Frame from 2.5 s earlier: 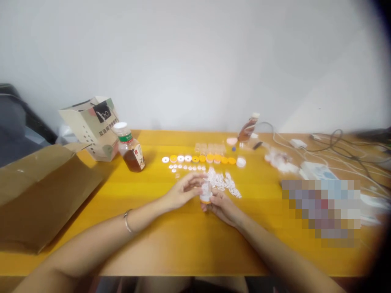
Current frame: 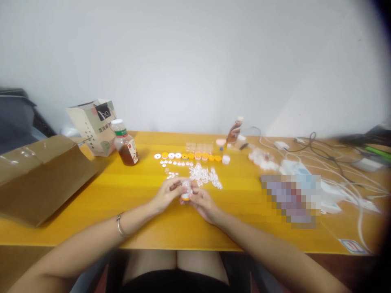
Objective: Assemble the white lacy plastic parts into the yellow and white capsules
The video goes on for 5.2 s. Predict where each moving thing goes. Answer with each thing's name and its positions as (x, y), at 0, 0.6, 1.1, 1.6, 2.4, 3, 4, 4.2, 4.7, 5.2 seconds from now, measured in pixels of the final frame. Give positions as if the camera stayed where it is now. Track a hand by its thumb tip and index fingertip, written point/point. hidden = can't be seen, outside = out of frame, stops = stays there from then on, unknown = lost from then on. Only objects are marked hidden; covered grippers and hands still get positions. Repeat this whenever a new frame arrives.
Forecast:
assembled clear capsule with yellow base: (186, 191) (205, 172) (252, 155) (255, 158) (262, 162) stops
small white disc: (164, 165) (164, 165) (164, 165) (164, 165) (164, 165) (164, 165) (169, 165) (188, 187) (189, 190) (189, 190)
left hand: (187, 187)/(192, 184) (187, 202)/(195, 183) (189, 213)/(198, 197) (190, 216)/(194, 205) (189, 208)/(198, 204) (164, 162)/(168, 153) (169, 166)/(170, 167) (186, 184)/(185, 185) (174, 170)/(177, 166) (159, 158)/(158, 159)
right hand: (190, 196)/(184, 196) (204, 173)/(202, 169) (244, 154)/(248, 157) unknown

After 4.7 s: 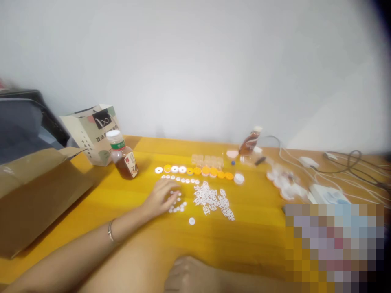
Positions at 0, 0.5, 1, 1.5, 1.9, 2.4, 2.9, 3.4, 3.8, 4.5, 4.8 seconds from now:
white round cap with center hole: (159, 170) (159, 171) (193, 218) stops
tiny clear plastic insert: hidden hidden hidden hidden hidden (169, 189) (187, 199) (189, 209) (189, 211) (192, 217) (191, 217)
left hand: (176, 192)/(179, 187) (160, 173)/(159, 173) (192, 227)/(196, 217) (180, 207)/(184, 200) (164, 188)/(167, 187) (166, 189)/(168, 189) (186, 199)/(184, 201) (189, 209)/(189, 215) (189, 209)/(190, 214) (185, 224)/(191, 219) (183, 223)/(190, 218)
right hand: outside outside outside outside outside outside (202, 203)/(201, 206) (193, 214)/(190, 212) (193, 214)/(190, 213) (195, 217)/(193, 218) (195, 217)/(193, 218)

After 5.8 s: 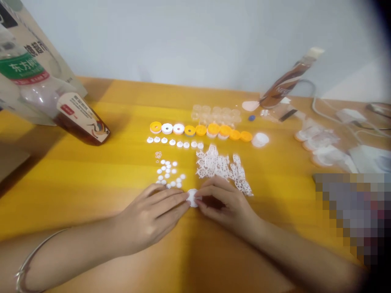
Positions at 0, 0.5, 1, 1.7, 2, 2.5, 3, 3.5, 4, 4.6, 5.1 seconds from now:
tiny white round button: hidden hidden hidden hidden hidden hidden (162, 189) (165, 184) (192, 201) stops
left hand: (179, 213)/(193, 205) (179, 212)/(193, 204) (179, 215)/(193, 203) (178, 214)/(196, 200) (178, 214)/(197, 201) (179, 215)/(195, 203) (157, 192)/(165, 184) (158, 191)/(165, 187) (189, 205)/(191, 207) (190, 204)/(188, 207) (185, 219)/(198, 207)
right hand: (201, 199)/(196, 199) (199, 199)/(195, 198) (207, 209)/(198, 203) (206, 209)/(196, 202) (206, 209)/(196, 204) (204, 210)/(198, 210) (203, 210)/(198, 204) (202, 209)/(196, 203) (200, 210)/(195, 205) (199, 212)/(195, 211) (200, 212)/(195, 204)

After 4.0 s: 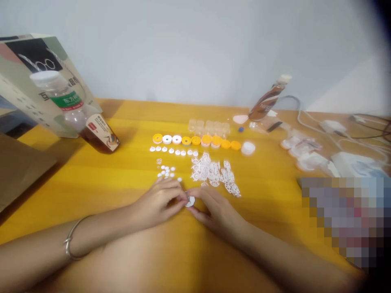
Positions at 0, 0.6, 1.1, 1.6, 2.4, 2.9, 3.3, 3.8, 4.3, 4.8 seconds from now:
tiny white round button: hidden hidden hidden hidden hidden hidden (170, 187) (171, 185) (186, 199) (186, 200)
left hand: (184, 202)/(186, 205) (184, 201)/(183, 204) (180, 214)/(191, 204) (177, 212)/(192, 203) (187, 200)/(190, 201) (182, 196)/(188, 193) (167, 189)/(170, 185) (168, 188)/(169, 186) (178, 204)/(187, 202) (176, 204)/(186, 204)
right hand: (192, 206)/(188, 201) (191, 208)/(188, 207) (192, 207)/(188, 200) (193, 207)/(188, 199) (193, 207)/(191, 199) (193, 208)/(191, 192) (196, 202)/(195, 187) (195, 204)/(194, 189) (192, 213)/(186, 196) (193, 213)/(186, 195)

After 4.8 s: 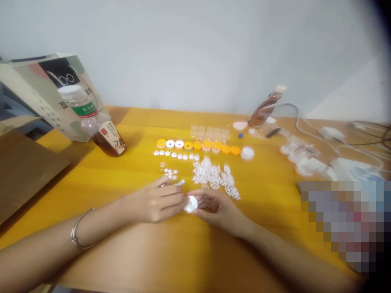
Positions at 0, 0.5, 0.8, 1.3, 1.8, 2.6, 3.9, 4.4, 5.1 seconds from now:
white round cap with center hole: (191, 203) (192, 204) (193, 204) (193, 199) (194, 198) (201, 187) (198, 194) (196, 196) (195, 199)
yellow round cap: (207, 144) (207, 144) (207, 144) (207, 144) (209, 143) (180, 176) (191, 192) (192, 197) (191, 199)
left hand: (178, 204)/(188, 204) (176, 206)/(187, 210) (178, 206)/(188, 207) (184, 186)/(194, 176) (207, 146)/(207, 148) (175, 173)/(180, 164) (189, 198)/(196, 186) (189, 204)/(197, 189) (189, 205)/(196, 190)
right hand: (194, 213)/(188, 196) (196, 212)/(189, 195) (196, 212)/(189, 196) (197, 208)/(192, 192) (197, 209)/(193, 190) (202, 196)/(203, 181) (197, 204)/(196, 190) stops

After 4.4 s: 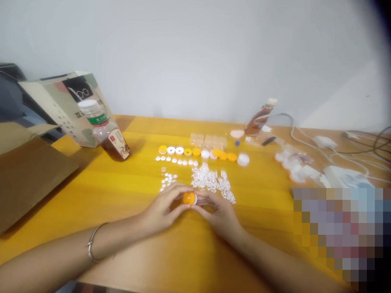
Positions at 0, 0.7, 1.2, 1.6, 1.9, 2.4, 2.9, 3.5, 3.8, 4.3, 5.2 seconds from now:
yellow round cap: (189, 199) (189, 201) (189, 202) (189, 202) (188, 204) (188, 209) (186, 209) (191, 219) stops
white lacy plastic part: hidden hidden hidden hidden hidden hidden (223, 173) (223, 174) (227, 167) (202, 183) (202, 185)
left hand: (187, 205)/(194, 191) (187, 207)/(194, 193) (187, 208)/(196, 196) (187, 208)/(193, 196) (188, 212)/(195, 197) (189, 216)/(195, 202) (184, 216)/(191, 203) (189, 225)/(200, 215) (190, 227)/(201, 218) (189, 200)/(193, 196) (193, 188)/(194, 187)
right hand: (193, 207)/(191, 195) (194, 208)/(194, 195) (195, 208)/(198, 197) (196, 207)/(199, 197) (196, 207)/(200, 197) (191, 213)/(196, 202) (224, 170)/(227, 172) (224, 174)/(223, 176) (229, 165)/(229, 168) (207, 178)/(211, 176) (207, 181)/(212, 179)

